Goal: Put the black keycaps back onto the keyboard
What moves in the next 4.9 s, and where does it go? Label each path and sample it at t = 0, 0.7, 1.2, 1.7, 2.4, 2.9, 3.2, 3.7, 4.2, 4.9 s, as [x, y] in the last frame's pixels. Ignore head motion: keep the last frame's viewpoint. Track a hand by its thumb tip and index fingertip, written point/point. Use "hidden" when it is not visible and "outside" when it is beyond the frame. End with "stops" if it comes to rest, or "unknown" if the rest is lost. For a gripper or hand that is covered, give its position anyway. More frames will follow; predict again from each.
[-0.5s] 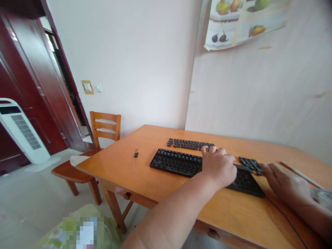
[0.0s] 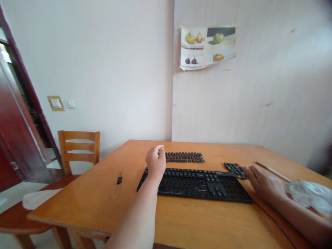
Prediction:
black keycap: hidden hidden hidden hidden hidden hidden hidden [225, 162] [224, 158] [224, 174]
left hand: [162, 148]/[164, 146] [174, 152]/[173, 150] [184, 144]/[184, 143] [197, 166]/[195, 170] [198, 169]/[194, 174] stops
right hand: [245, 171]/[249, 177] [253, 166]/[254, 172] [250, 165]/[253, 173] [249, 156]/[249, 161] [231, 153]/[230, 156] [229, 161]/[227, 161] [227, 161]/[225, 161] [226, 162]/[224, 161] [224, 159]/[224, 159] [225, 176]/[223, 174]

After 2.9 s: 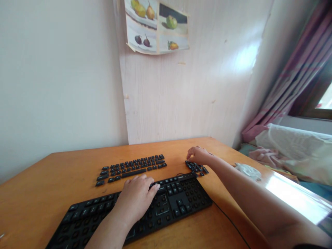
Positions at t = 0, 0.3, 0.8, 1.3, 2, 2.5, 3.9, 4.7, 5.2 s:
black keycap: hidden hidden [186, 161] [185, 158] [187, 179] [185, 180] [187, 180] [184, 181] [187, 182]
right hand: [190, 160]/[188, 160] [188, 160]/[186, 160] [187, 161]/[186, 160] [185, 159]/[185, 159] [187, 182]/[185, 180] [186, 183]/[184, 181] [186, 184]/[184, 184] [186, 184]/[185, 186] [190, 184]/[186, 188]

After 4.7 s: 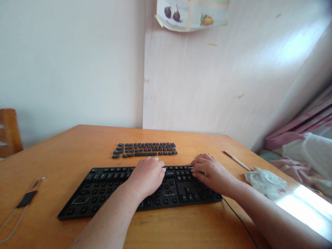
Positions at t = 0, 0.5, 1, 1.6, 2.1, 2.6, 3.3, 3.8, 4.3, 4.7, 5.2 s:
black keycap: hidden hidden hidden hidden hidden hidden [199, 155] [197, 163] [198, 170] stops
right hand: [195, 174]/[193, 176] [200, 175]/[195, 178] [202, 169]/[196, 171] [208, 154]/[203, 154] [206, 152]/[202, 152] [202, 153]/[200, 152] [201, 154]/[199, 153] [200, 165]/[197, 165] [200, 173]/[197, 172] stops

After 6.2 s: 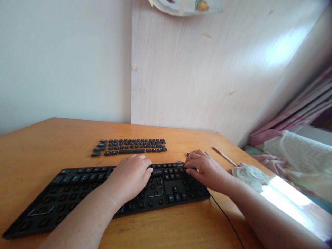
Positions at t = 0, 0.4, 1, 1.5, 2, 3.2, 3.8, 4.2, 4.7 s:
black keycap: [186, 169] [186, 168] [186, 170] [186, 170] [187, 170] [189, 168] [179, 168] stops
left hand: [152, 168]/[149, 172] [152, 169]/[149, 173] [152, 168]/[150, 171] [152, 168]/[149, 172] [152, 168]/[150, 171] [152, 168]/[152, 170] [174, 168]/[176, 159] [178, 168]/[180, 164] [178, 167]/[178, 167]
right hand: [188, 171]/[187, 172] [189, 169]/[187, 170] [189, 172]/[187, 172] [188, 172]/[188, 173] [188, 172]/[189, 174] [192, 170]/[189, 170] [184, 171]/[180, 168] [178, 174]/[178, 170] [181, 174]/[178, 170]

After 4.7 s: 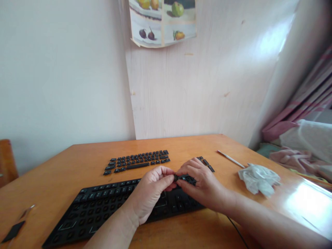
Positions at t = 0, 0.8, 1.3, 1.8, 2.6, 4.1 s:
black keycap: [176, 178] [175, 177] [186, 171] [190, 176] stops
left hand: [175, 176]/[177, 176] [176, 179]/[177, 176] [169, 171]/[167, 165] [162, 171]/[161, 169] [162, 175]/[162, 175] [162, 177]/[162, 178]
right hand: [181, 182]/[177, 179] [180, 185]/[175, 180] [190, 174]/[188, 171] [192, 179]/[190, 178] [191, 178]/[190, 178] [196, 173]/[192, 177]

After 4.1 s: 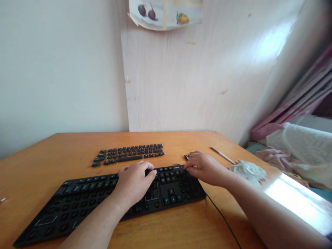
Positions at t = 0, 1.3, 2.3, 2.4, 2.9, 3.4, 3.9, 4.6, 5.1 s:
black keycap: hidden hidden hidden hidden hidden [188, 152] [188, 153] [189, 158] [187, 170]
right hand: [190, 167]/[186, 171] [193, 150]/[190, 151] [193, 149]/[191, 150] [193, 151]/[191, 151] [191, 151]/[190, 152] [191, 152]/[189, 151] [190, 153]/[188, 151] [190, 161]/[189, 159] [189, 173]/[188, 170]

